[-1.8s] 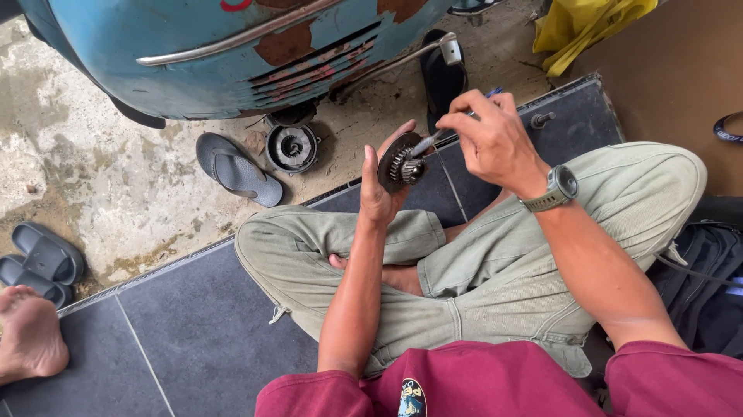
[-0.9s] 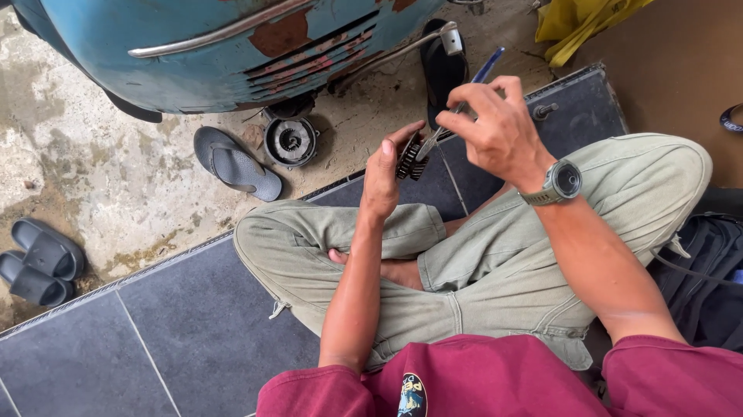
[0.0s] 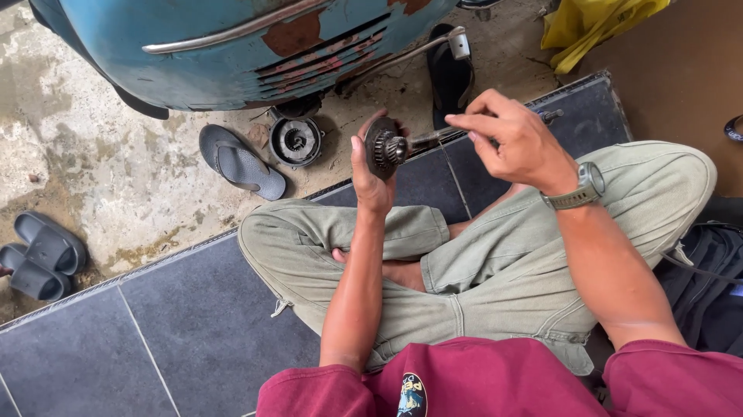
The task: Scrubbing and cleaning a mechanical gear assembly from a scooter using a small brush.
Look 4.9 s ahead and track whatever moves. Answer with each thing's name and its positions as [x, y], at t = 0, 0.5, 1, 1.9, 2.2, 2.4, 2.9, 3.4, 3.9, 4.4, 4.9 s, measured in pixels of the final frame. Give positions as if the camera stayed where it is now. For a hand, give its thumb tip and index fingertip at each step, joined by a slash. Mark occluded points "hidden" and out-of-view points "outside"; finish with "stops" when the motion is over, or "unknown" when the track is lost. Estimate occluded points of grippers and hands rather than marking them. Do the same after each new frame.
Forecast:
round metal clutch gear assembly: [385, 147] [384, 145] [386, 141] [389, 147] [393, 147] [396, 149] [397, 150] [404, 153] [402, 150] [390, 147] [390, 148]
blue-handled toothbrush: [453, 132] [438, 140] [434, 147] [444, 160] [444, 172] [445, 170] [450, 154] [449, 157] [451, 167] [464, 139] [460, 122]
left hand: [351, 138]/[382, 110] [367, 141]/[374, 110] [372, 138]/[375, 109] [347, 137]/[386, 110] [350, 138]/[390, 111] [353, 141]/[391, 113] [354, 138]/[395, 115] [361, 137]/[405, 117] [358, 136]/[405, 115] [358, 146]/[382, 112] [362, 150]/[378, 114]
right hand: [473, 133]/[455, 127] [455, 141]/[442, 141] [459, 153]/[434, 152] [447, 171]/[436, 161] [444, 183]/[443, 179] [432, 172]/[444, 174] [441, 153]/[447, 146] [434, 161]/[442, 151] [440, 170]/[446, 165] [465, 140]/[472, 139] [466, 118]/[465, 112]

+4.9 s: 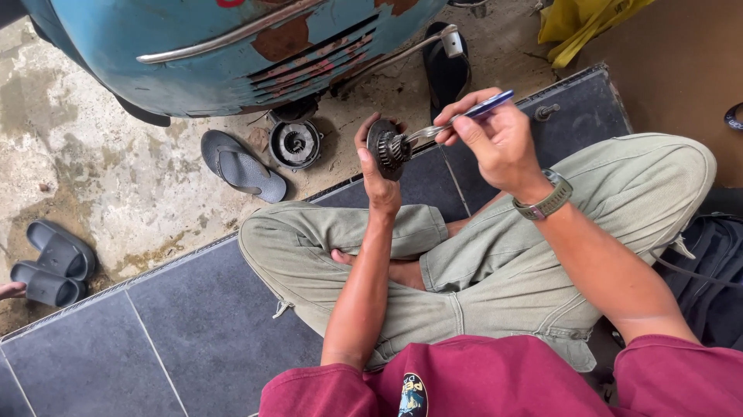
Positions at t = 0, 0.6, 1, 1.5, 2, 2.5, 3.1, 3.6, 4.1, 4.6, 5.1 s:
round metal clutch gear assembly: [388, 148] [380, 147] [378, 147] [380, 148] [389, 144] [385, 144] [374, 143] stops
blue-handled toothbrush: [455, 120] [454, 119] [444, 129] [456, 123] [455, 113] [467, 101] [428, 127] [428, 136] [431, 138] [436, 130] [431, 130]
left hand: [359, 151]/[374, 114] [353, 151]/[366, 115] [347, 151]/[363, 116] [354, 152]/[366, 118] [370, 144]/[368, 113] [356, 142]/[357, 123] [347, 142]/[342, 129] [358, 136]/[352, 115] [350, 131]/[341, 111] [360, 134]/[348, 111] [356, 135]/[355, 120]
right hand: [460, 117]/[460, 111] [472, 104]/[459, 101] [453, 121]/[443, 117] [473, 107]/[459, 106] [468, 99]/[459, 91] [497, 95]/[491, 86] [455, 134]/[458, 126] [439, 140]/[428, 134] [442, 145]/[428, 137] [449, 140]/[435, 130] [442, 139]/[424, 125]

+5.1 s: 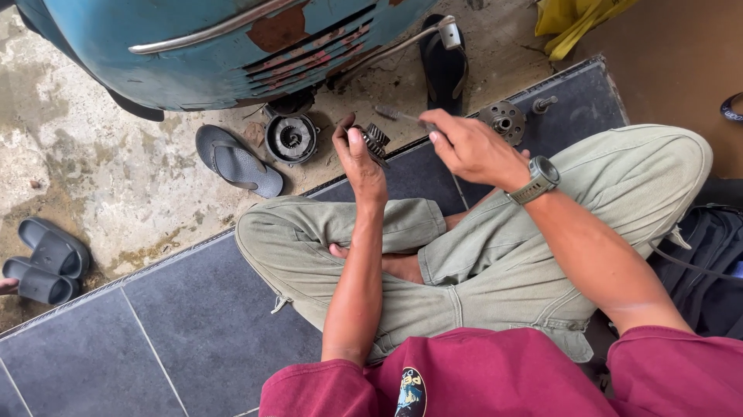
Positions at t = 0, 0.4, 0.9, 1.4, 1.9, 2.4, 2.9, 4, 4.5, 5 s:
blue-handled toothbrush: [427, 125] [424, 138] [429, 128] [423, 138] [424, 146] [428, 135] [429, 128] [424, 137] [422, 145] [425, 140]
left hand: [352, 130]/[350, 115] [339, 132]/[361, 127] [337, 130]/[362, 127] [347, 127]/[371, 127] [341, 130]/[375, 133] [347, 127]/[381, 133] [343, 126]/[386, 132] [353, 126]/[372, 127] [348, 126]/[378, 135] [344, 124]/[381, 136]
right hand: [438, 135]/[420, 120] [430, 147]/[420, 137] [433, 135]/[425, 128] [429, 146]/[426, 139] [426, 151]/[426, 147] [433, 139]/[428, 132] [433, 136]/[428, 127] [432, 144]/[431, 136] [431, 153]/[423, 144] [434, 146]/[425, 139]

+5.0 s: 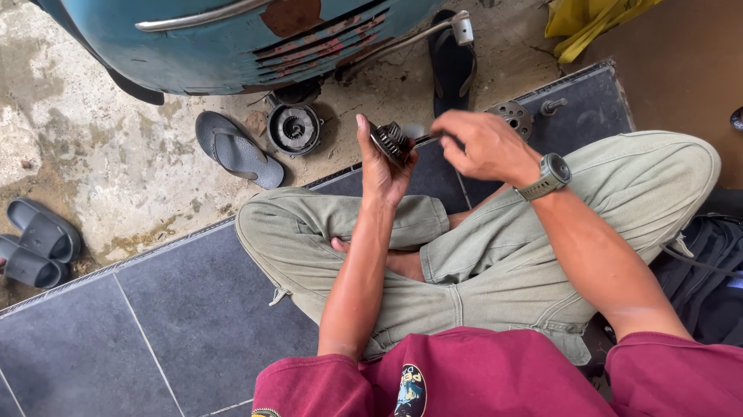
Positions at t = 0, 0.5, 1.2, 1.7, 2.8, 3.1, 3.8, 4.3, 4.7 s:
blue-handled toothbrush: [437, 134] [442, 119] [438, 128] [444, 115] [437, 134] [439, 133] [442, 127] [434, 138] [455, 114]
left hand: [354, 115]/[391, 129] [372, 121]/[387, 119] [360, 122]/[395, 133] [358, 124]/[400, 134] [355, 120]/[400, 129] [361, 121]/[396, 129] [358, 123]/[384, 122] [353, 120]/[391, 126] [347, 118]/[403, 106]
right hand: [446, 141]/[437, 134] [453, 130]/[442, 115] [445, 140]/[440, 123] [449, 122]/[445, 112] [440, 140]/[434, 133] [442, 140]/[435, 134] [444, 130]/[438, 127] [438, 140]/[432, 135] [450, 119]/[444, 111]

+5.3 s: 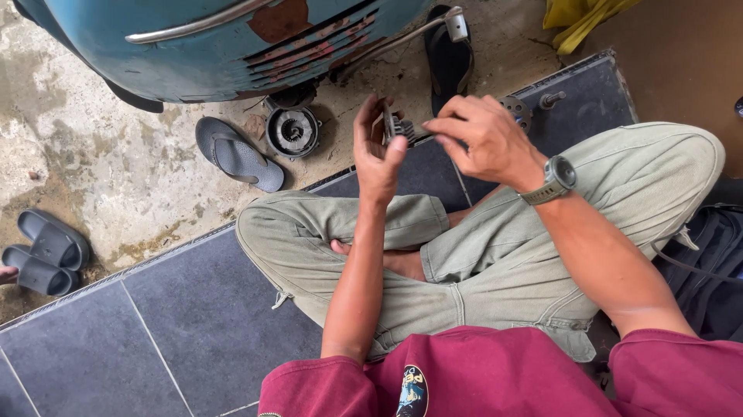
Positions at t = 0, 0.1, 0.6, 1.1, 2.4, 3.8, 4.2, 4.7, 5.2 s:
round metal clutch gear assembly: [396, 127] [398, 133] [406, 141] hidden [415, 144] [411, 150] [408, 149] [403, 151] [401, 150]
left hand: [406, 142]/[372, 97] [427, 148]/[371, 98] [451, 158]/[386, 114] unknown
right hand: [440, 135]/[429, 133] [442, 130]/[432, 128] [438, 138]/[436, 140] [443, 121]/[444, 126] [433, 126]/[432, 129] [432, 127]/[434, 131] [435, 116]/[443, 124] [431, 122]/[434, 128] [426, 126]/[430, 133]

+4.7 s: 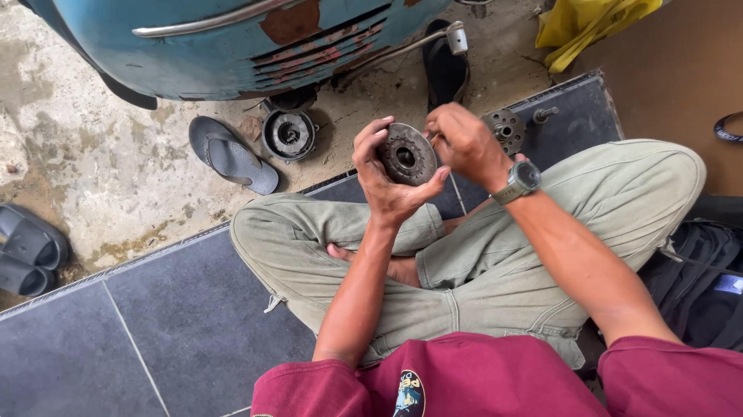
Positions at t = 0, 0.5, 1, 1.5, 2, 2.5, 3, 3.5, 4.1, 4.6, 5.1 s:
round metal clutch gear assembly: [407, 154] [405, 153] [401, 151] [415, 160] [426, 162] [437, 165] [438, 168] [415, 154] [398, 143] [402, 141] [405, 143]
left hand: [449, 167]/[385, 135] [449, 165]/[382, 133] [446, 165]/[377, 131] [458, 177]/[394, 137] [464, 179]/[413, 142] [470, 178]/[427, 143] [470, 181]/[429, 152] [458, 168]/[388, 128] [434, 152]/[366, 117] [439, 152]/[381, 117] [445, 156]/[387, 121]
right hand: [433, 128]/[436, 134] [428, 131]/[432, 139] [427, 129]/[433, 133] [433, 124]/[438, 131] [428, 131]/[439, 131] [427, 138]/[431, 134] [424, 141]/[426, 134] [421, 142]/[426, 136] [428, 135]/[426, 130] stops

